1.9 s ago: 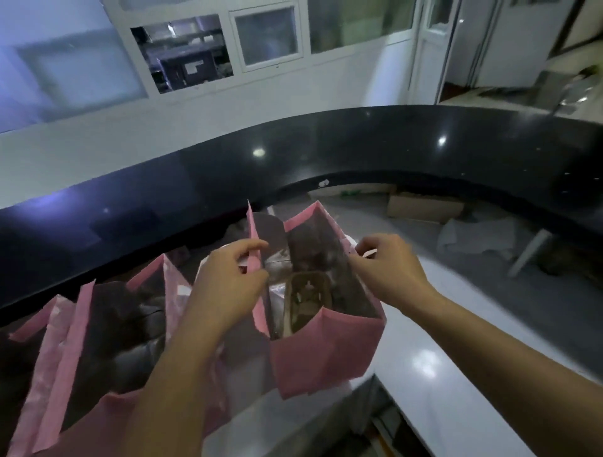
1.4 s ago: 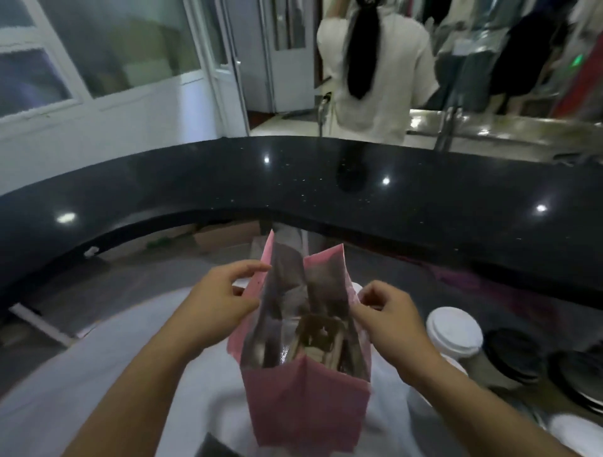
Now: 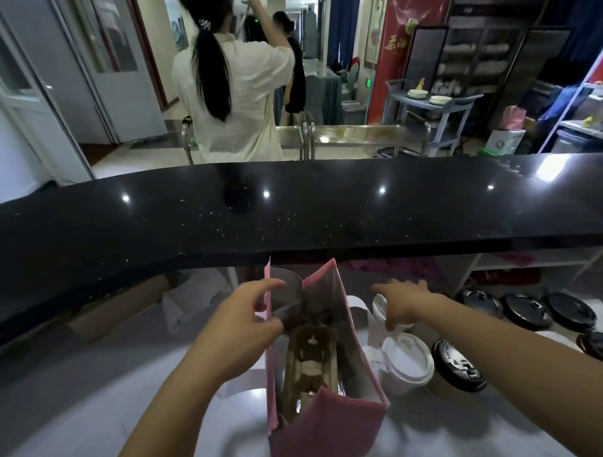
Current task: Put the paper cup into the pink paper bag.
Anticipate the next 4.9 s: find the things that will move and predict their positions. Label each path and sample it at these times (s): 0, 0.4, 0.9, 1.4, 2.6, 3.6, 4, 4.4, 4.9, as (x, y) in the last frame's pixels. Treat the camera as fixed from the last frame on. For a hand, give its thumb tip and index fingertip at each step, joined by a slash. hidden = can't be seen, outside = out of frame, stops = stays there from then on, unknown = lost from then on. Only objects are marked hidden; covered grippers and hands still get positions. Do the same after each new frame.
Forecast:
pink paper bag with white handles: (320, 372) (320, 369) (319, 377) (308, 370) (316, 371) (323, 370) (318, 371) stops
white paper cup with white lid: (382, 318) (387, 305) (321, 275) (299, 330) (301, 349) (302, 352) (309, 342) stops
white paper cup with white lid: (403, 364) (403, 364) (403, 364) (403, 364) (403, 364) (403, 364) (403, 364) (402, 364) (402, 349)
left hand: (280, 320)/(286, 279) (279, 315)/(284, 278) (272, 315)/(273, 274) (253, 323)/(256, 272) (265, 320)/(264, 274) (259, 318)/(263, 286) (275, 351)/(273, 297) (283, 373)/(290, 331) (312, 409)/(281, 318)
right hand: (385, 329)/(370, 285) (389, 317)/(374, 279) (340, 311)/(296, 241) (308, 337)/(273, 306) (315, 340)/(279, 328) (314, 351)/(275, 335) (332, 309)/(315, 296) (417, 379)/(379, 334) (413, 365)/(378, 327)

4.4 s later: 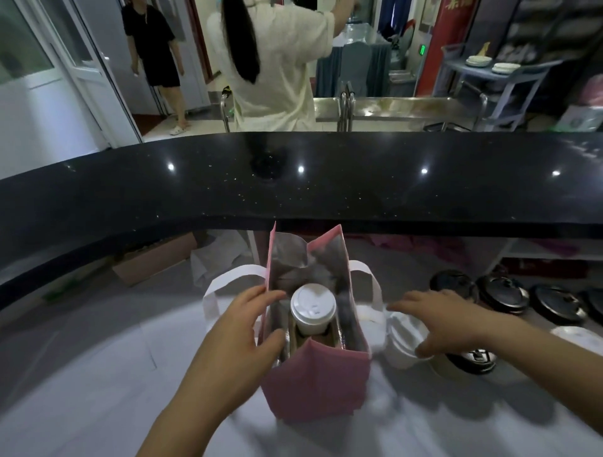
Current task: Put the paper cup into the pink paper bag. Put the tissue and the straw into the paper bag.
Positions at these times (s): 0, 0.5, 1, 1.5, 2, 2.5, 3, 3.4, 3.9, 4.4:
pink paper bag with white handles: (314, 332) (316, 329) (324, 337) (324, 324) (331, 321) (332, 323) (334, 333) (310, 321) stops
white paper cup with white lid: (406, 339) (407, 325) (344, 245) (305, 352) (310, 368) (310, 363) (307, 353) (312, 369) hidden hidden
left hand: (279, 325)/(289, 289) (300, 358)/(282, 277) (317, 387)/(282, 270) (310, 399)/(274, 272) (314, 404)/(277, 279) (311, 401)/(268, 279) (303, 389)/(274, 277) (338, 378)/(309, 274) outside outside
right hand: (417, 353)/(385, 307) (414, 339)/(385, 300) (349, 274)/(323, 202) (319, 362)/(287, 330) (328, 369)/(293, 343) (329, 377)/(306, 347) (318, 352)/(297, 325) (410, 351)/(418, 290) outside outside

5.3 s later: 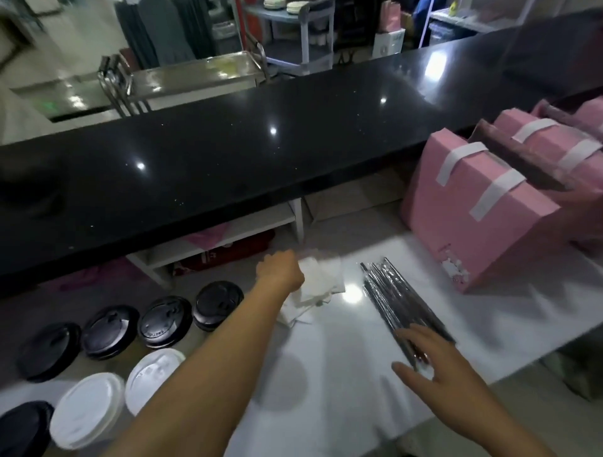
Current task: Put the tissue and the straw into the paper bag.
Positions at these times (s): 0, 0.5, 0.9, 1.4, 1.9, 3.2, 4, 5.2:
white tissue: (311, 280) (313, 278) (366, 299) (358, 333) (392, 331) (371, 336) (348, 336) (358, 305)
wrapped black straws: hidden hidden hidden hidden hidden (417, 306) (406, 305) (382, 288)
left hand: (290, 276)/(291, 266) (296, 273)/(300, 272) (336, 307)/(344, 299) (347, 333)/(349, 306) (353, 329)/(370, 322) (350, 337)/(353, 327) (328, 338)/(335, 330) (342, 304)/(350, 293)
right hand: (392, 369)/(392, 333) (403, 308)/(391, 288) (372, 280)/(361, 272) (379, 271)/(378, 270) (398, 302)/(396, 307) (408, 303)/(411, 302) (402, 313)/(408, 315) (394, 304)/(390, 297)

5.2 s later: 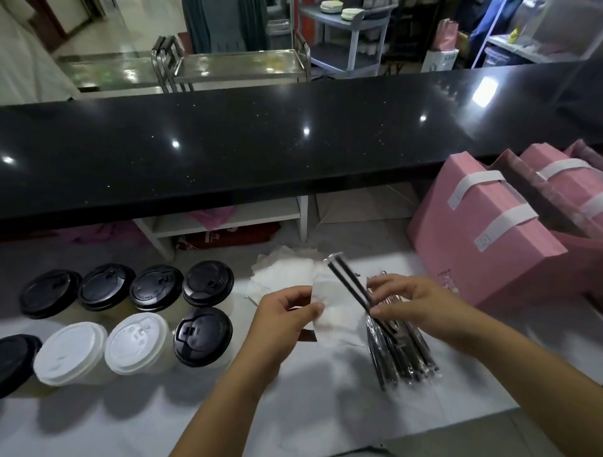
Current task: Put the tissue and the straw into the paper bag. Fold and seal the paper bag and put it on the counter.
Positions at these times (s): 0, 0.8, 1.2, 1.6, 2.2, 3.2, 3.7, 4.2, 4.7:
pink paper bag with white handles: (15, 356) (15, 356) (15, 356) (15, 356) (15, 356) outside outside outside outside
white tissue: (336, 309) (357, 300) (360, 296) (350, 315) outside outside outside outside hidden
wrapped black straws: (363, 297) (350, 293) (352, 291) (341, 317) outside outside outside outside hidden
left hand: (320, 305)/(330, 295) (351, 292)/(351, 283) (351, 282)/(348, 275) (343, 300)/(333, 300) outside/(178, 451) unknown
right hand: (371, 315)/(369, 307) (360, 307)/(360, 304) (360, 308)/(363, 308) (352, 337)/(340, 318) outside outside outside outside outside

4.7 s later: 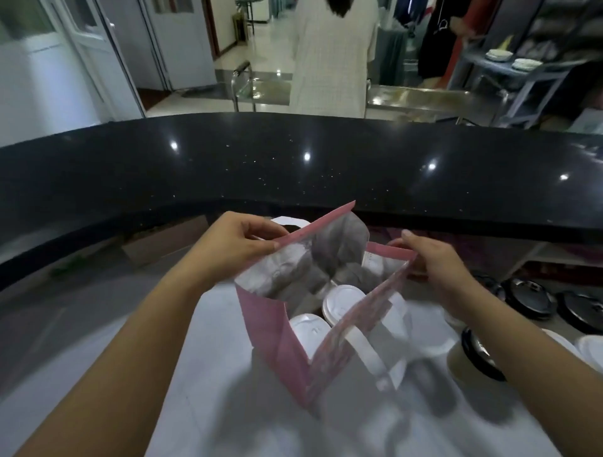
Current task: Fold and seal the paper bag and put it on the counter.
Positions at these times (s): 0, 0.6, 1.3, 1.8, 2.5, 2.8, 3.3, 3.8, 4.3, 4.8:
pink paper bag with white handles: (320, 306) (319, 318) (321, 319) (325, 323) (343, 306) (346, 308) (358, 318) (356, 325) (362, 338) (362, 348)
white paper cup with white lid: (344, 304) (346, 326) hidden hidden hidden hidden hidden hidden hidden hidden
white paper cup with white lid: (308, 334) (296, 339) hidden hidden hidden hidden hidden hidden hidden hidden
left hand: (282, 243)/(293, 235) (224, 297)/(226, 248) (273, 339)/(274, 292) (265, 290)/(272, 280) (280, 246)/(267, 230) (285, 247)/(294, 228) (276, 268)/(293, 260) (285, 297)/(296, 272) (333, 310)/(345, 301) (334, 308)/(348, 298)
right hand: (400, 233)/(385, 249) (417, 289)/(384, 288) (393, 327)/(378, 294) (383, 297)/(377, 284) (412, 254)/(428, 235) (421, 263)/(419, 243) (447, 280)/(428, 272) (434, 322)/(418, 287) (392, 330)/(388, 316) (394, 315)/(390, 303)

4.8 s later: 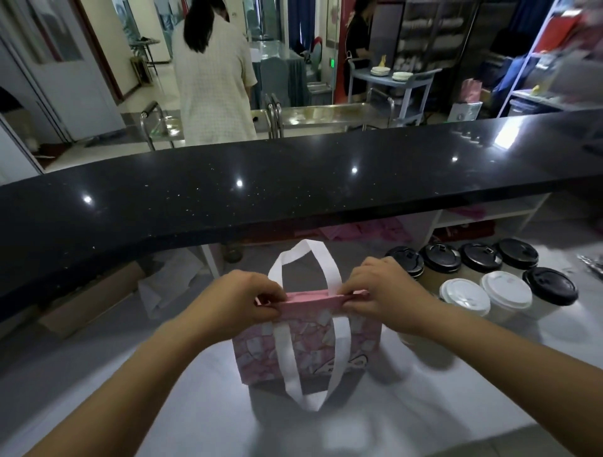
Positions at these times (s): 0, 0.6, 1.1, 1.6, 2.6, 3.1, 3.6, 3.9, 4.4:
pink paper bag with white handles: (309, 335) (314, 336) (298, 355) outside (252, 181) (296, 141) (279, 151) (283, 145) (297, 132)
left hand: (282, 311)/(293, 298) (240, 309)/(248, 304) (208, 357)/(216, 345) outside (189, 174)/(190, 157) (272, 101)/(263, 92) (247, 175)/(244, 146) (253, 171)/(249, 145) (249, 148)/(253, 134)
right hand: (334, 300)/(330, 291) (374, 305)/(371, 302) (344, 287)/(337, 287) (145, 405)/(127, 409) (263, 98)/(251, 85) (330, 104)/(327, 89) (310, 164)/(319, 143) (318, 166)/(314, 143) (341, 149)/(348, 140)

